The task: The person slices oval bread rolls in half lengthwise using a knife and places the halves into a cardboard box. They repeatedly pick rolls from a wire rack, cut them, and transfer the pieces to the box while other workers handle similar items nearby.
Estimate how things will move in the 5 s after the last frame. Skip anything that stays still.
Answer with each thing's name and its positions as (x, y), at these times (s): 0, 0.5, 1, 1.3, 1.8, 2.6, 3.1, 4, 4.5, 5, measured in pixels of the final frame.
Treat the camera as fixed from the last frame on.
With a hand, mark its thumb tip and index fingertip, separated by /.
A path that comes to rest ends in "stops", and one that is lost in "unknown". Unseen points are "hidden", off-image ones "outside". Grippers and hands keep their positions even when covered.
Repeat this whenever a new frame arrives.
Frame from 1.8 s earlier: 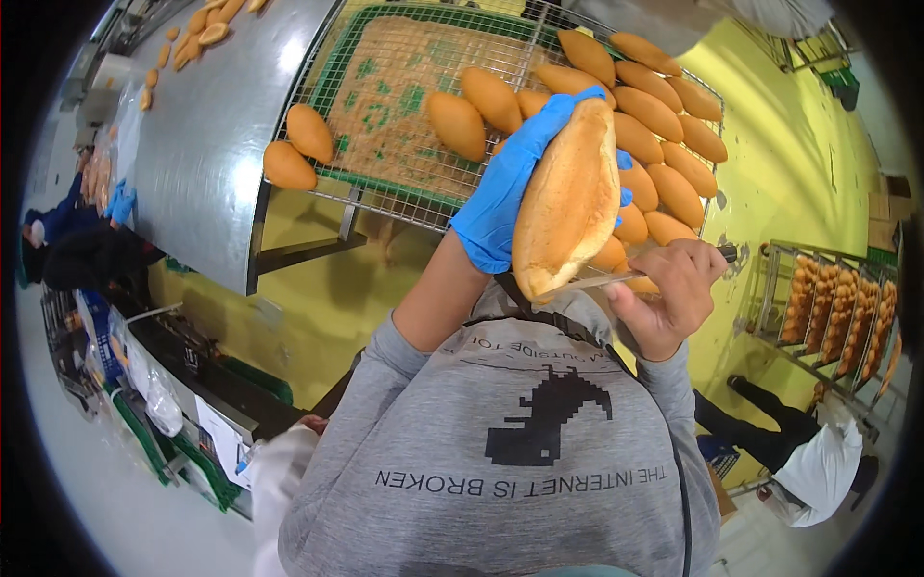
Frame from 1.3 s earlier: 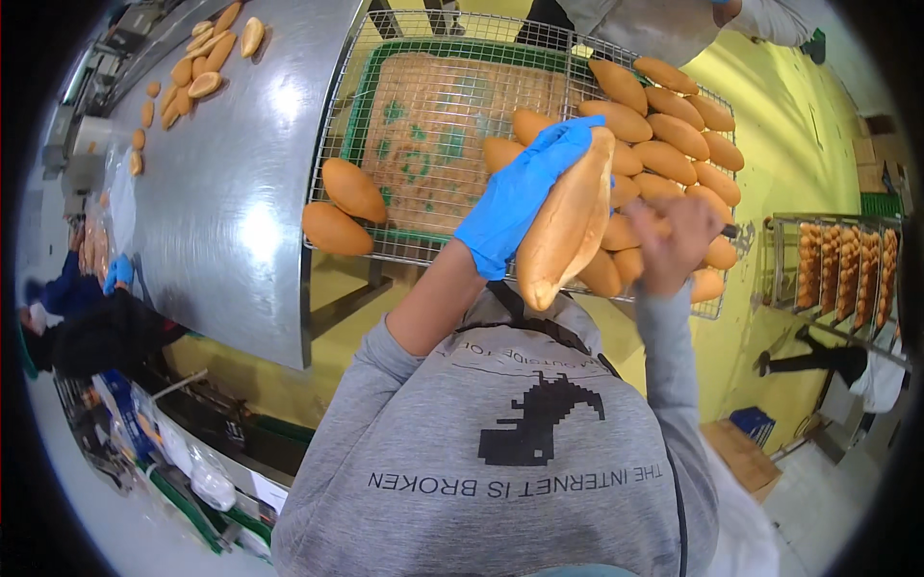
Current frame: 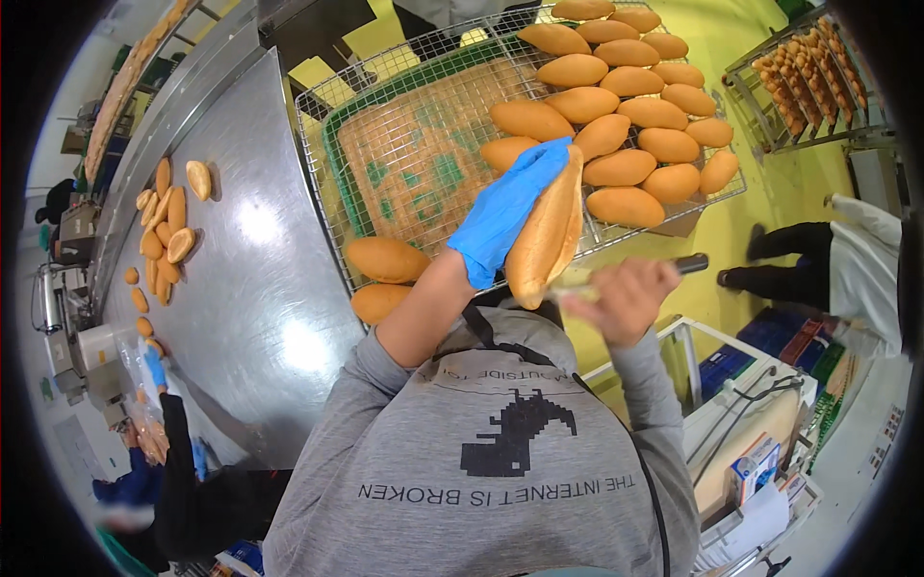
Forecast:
knife with dark handle: (621, 278) (575, 300) (624, 288) (698, 243) (655, 255) (703, 217) (753, 164) (726, 126) (723, 149) (646, 235)
oval bread roll: (546, 226) (521, 237) (538, 242) (298, 230) hidden hidden hidden hidden hidden hidden
oval bread roll: (510, 153) (510, 153) (510, 153) (510, 153) (510, 153) (598, 162) (693, 171) (685, 192) (301, 292) hidden
left hand: (548, 155)/(564, 153) (527, 181)/(543, 163) (547, 189)/(564, 164) (269, 218)/(268, 205) (533, 229)/(533, 217) (577, 121)/(603, 125) (668, 124)/(673, 113) (665, 143)/(668, 134) (297, 278)/(269, 290) (557, 281)/(550, 281)
right hand: (565, 277)/(607, 272) (545, 290)/(582, 284) (607, 252)/(634, 262) (682, 219)/(692, 236) (647, 247)/(652, 264) (690, 212)/(694, 220) (719, 158)/(736, 160) (700, 139)/(713, 144) (710, 138)/(717, 153) (621, 233)/(634, 238)

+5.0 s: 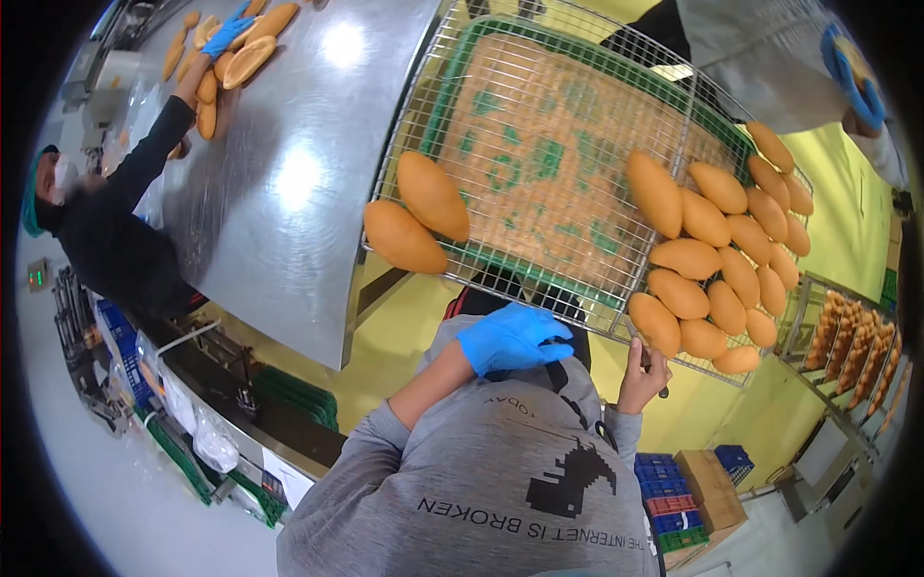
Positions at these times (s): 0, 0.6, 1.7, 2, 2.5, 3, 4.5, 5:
knife with dark handle: (648, 361) (631, 295) (646, 335) (676, 365) (726, 408) (759, 395) (769, 438) (786, 407)
oval bread roll: (433, 195) (433, 195) (571, 219) (556, 202) (556, 202) (556, 202) (749, 334) (737, 346)
left hand: (561, 347)/(553, 336) (380, 207)/(364, 174) (570, 238)/(595, 206) (634, 286)/(652, 278) (665, 308)/(691, 282) (717, 350)/(726, 319) (828, 368)/(827, 354) (815, 377)/(813, 348)
right hand: (634, 341)/(638, 352) (608, 281)/(619, 290) (645, 332)/(642, 341) (675, 358)/(671, 365) (727, 403)/(719, 406) (760, 390)/(754, 390) (760, 432)/(768, 436) (783, 387)/(787, 396)

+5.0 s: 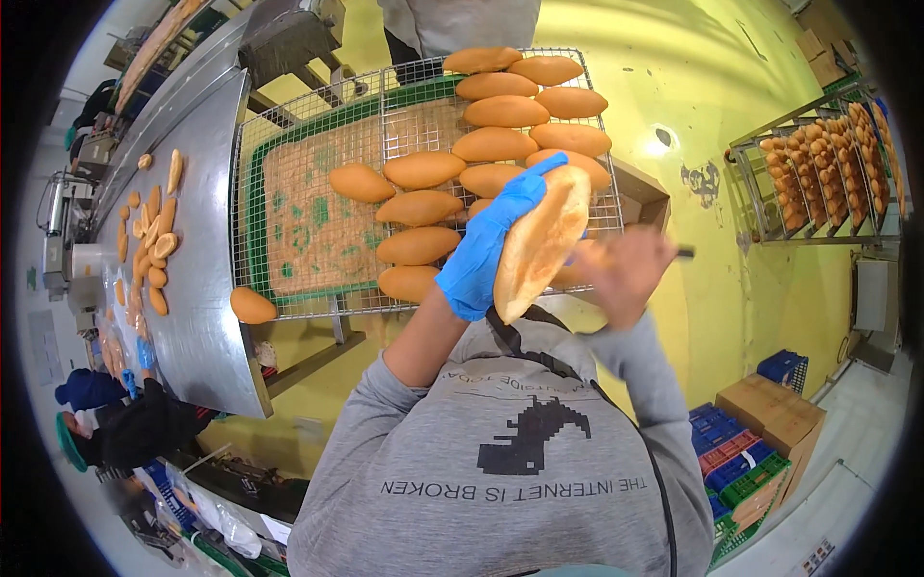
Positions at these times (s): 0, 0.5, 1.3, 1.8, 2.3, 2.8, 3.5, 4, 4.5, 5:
knife with dark handle: (621, 255) (618, 236) (424, 284) (511, 234) (495, 238) (538, 254) (707, 295) (701, 262) (703, 271) (699, 312)
oval bread roll: (541, 242) (514, 249) (410, 242) (377, 262) (194, 265) hidden hidden hidden hidden hidden
oval bread roll: (585, 170) (585, 170) (585, 170) (585, 170) (585, 170) (585, 170) (583, 176) (568, 201) (557, 194) (548, 194)
left hand: (527, 180)/(555, 161) (478, 192)/(515, 169) (315, 209)/(358, 186) (327, 240)/(346, 229) (177, 306)/(186, 274) (192, 312)/(192, 284) (580, 197)/(595, 165) (572, 211)/(593, 197) (567, 193)/(546, 159) (556, 164)/(533, 140)
right hand: (585, 236)/(608, 242) (563, 224)/(584, 229) (385, 286)/(403, 280) (474, 210)/(490, 223) (471, 230)/(490, 241) (517, 241)/(531, 250) (701, 281)/(701, 293) (691, 246)/(696, 256) (697, 257)/(698, 268) (698, 297)/(694, 308)

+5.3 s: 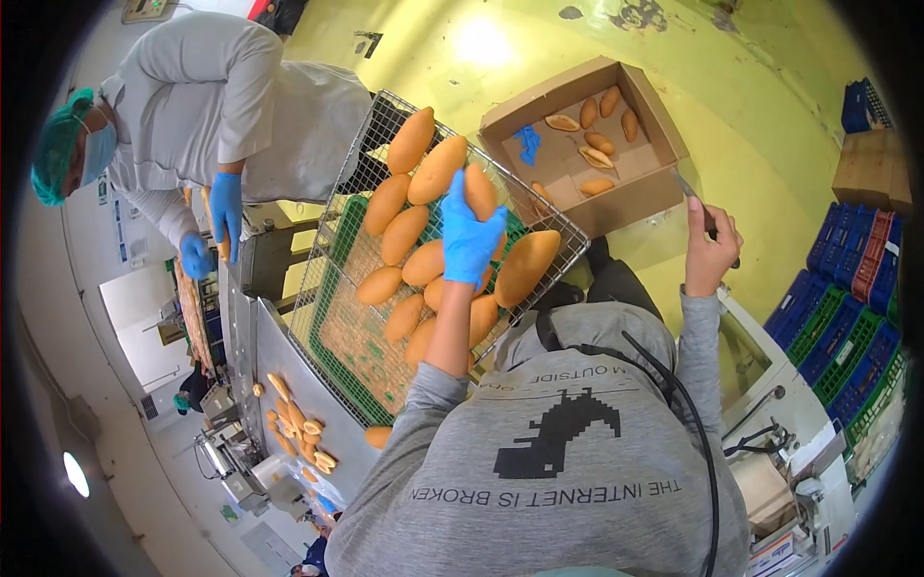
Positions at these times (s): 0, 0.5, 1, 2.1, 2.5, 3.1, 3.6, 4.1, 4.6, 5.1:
knife with dark handle: (703, 213) (733, 242) (565, 212) (400, 348) (351, 354) (340, 371) (332, 374) (329, 380) (338, 362) (462, 273)
oval bread roll: (437, 169) (442, 161) (402, 239) (351, 394) (345, 418) (342, 424) (338, 428) (337, 428) (346, 423) (333, 452)
left hand: (500, 206)/(462, 174) (460, 179)/(432, 140) (347, 228)/(400, 177) (326, 384)/(337, 346) (319, 410)/(325, 376) (320, 417)/(322, 389) (319, 422)/(317, 394) (322, 422)/(317, 396) (327, 417)/(328, 388) (318, 442)/(313, 442)
right hand: (688, 201)/(697, 210) (723, 224)/(725, 233) (535, 232)/(556, 219) (384, 341)/(384, 333) (363, 372)/(359, 367) (345, 377)/(343, 376) (340, 383)/(337, 379) (336, 387)/(335, 384) (351, 378)/(350, 370) (443, 273)/(463, 272)

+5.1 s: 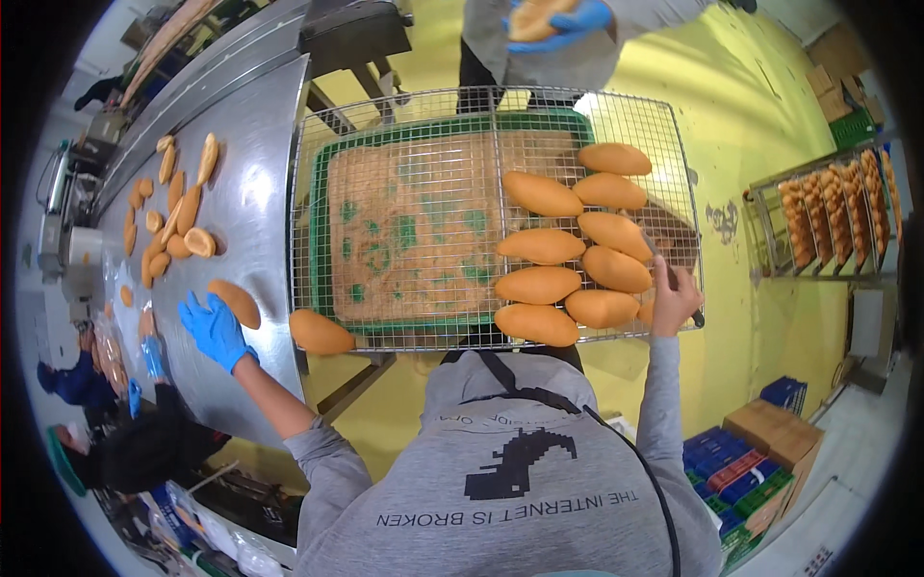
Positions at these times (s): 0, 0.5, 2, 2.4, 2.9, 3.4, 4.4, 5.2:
knife with dark handle: (668, 274) (681, 362) (595, 276) (613, 251) (623, 275) (558, 303) (564, 267) (577, 231)
oval bread roll: (543, 195) (556, 202) (503, 299) (492, 305) (486, 300) (488, 303) (463, 288) (470, 297)
left hand: (230, 272)/(217, 264) (555, 216)/(576, 182) (478, 257)/(501, 219) (460, 260)/(497, 227) (449, 261)/(486, 225) (447, 262)/(479, 228) (422, 262)/(443, 223) (427, 270)/(458, 235)
right hand: (654, 259)/(662, 272) (674, 342)/(673, 356) (569, 248)/(589, 256) (555, 258)/(579, 261) (570, 274)/(584, 282) (537, 303)/(552, 304) (526, 282)/(547, 279) (536, 225)/(558, 226)

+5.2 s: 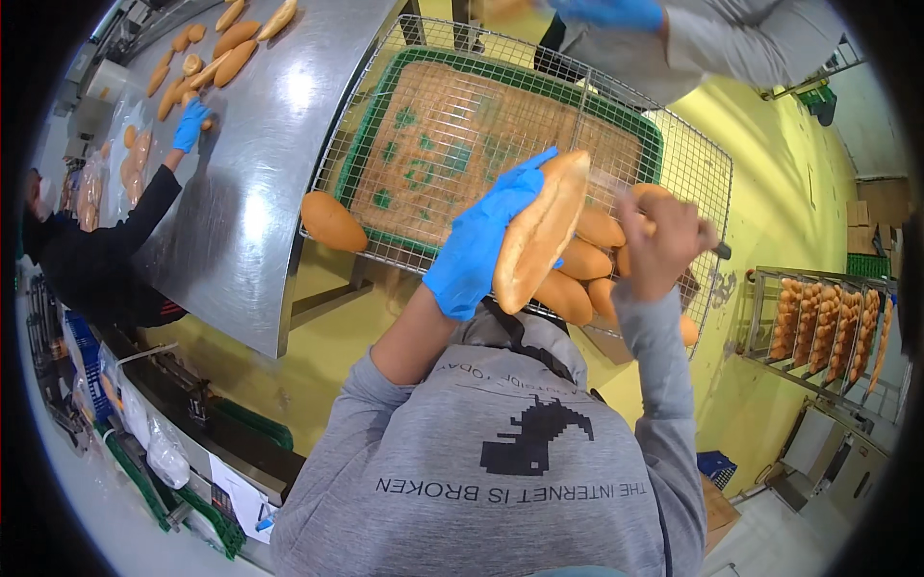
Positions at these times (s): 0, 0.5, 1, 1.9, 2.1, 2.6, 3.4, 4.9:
knife with dark handle: (657, 213) (662, 202) (674, 259) (715, 342) (734, 387) (754, 392) (745, 374) (744, 374)
oval bread roll: (333, 221) (333, 221) (333, 221) (535, 239) (702, 286) hidden hidden hidden
oval bread roll: (541, 231) (519, 242) (182, 143) hidden hidden hidden hidden hidden
oval bread roll: hidden hidden (640, 273) (640, 273) (640, 273) (640, 273) (643, 279) (742, 348)
left hand: (529, 181)/(557, 167) (499, 188)/(529, 170) (234, 231)/(233, 235) (542, 204)/(529, 185) (695, 256)/(687, 241) (592, 241)/(588, 234) (639, 291)/(669, 269) (762, 328)/(762, 310)
right hand: (622, 193)/(642, 202) (641, 197)/(653, 204) (669, 251)/(671, 262) (713, 338)/(700, 341) (735, 385)/(721, 390) (756, 391)/(741, 397) (746, 374)/(735, 381) (749, 351)/(755, 356)

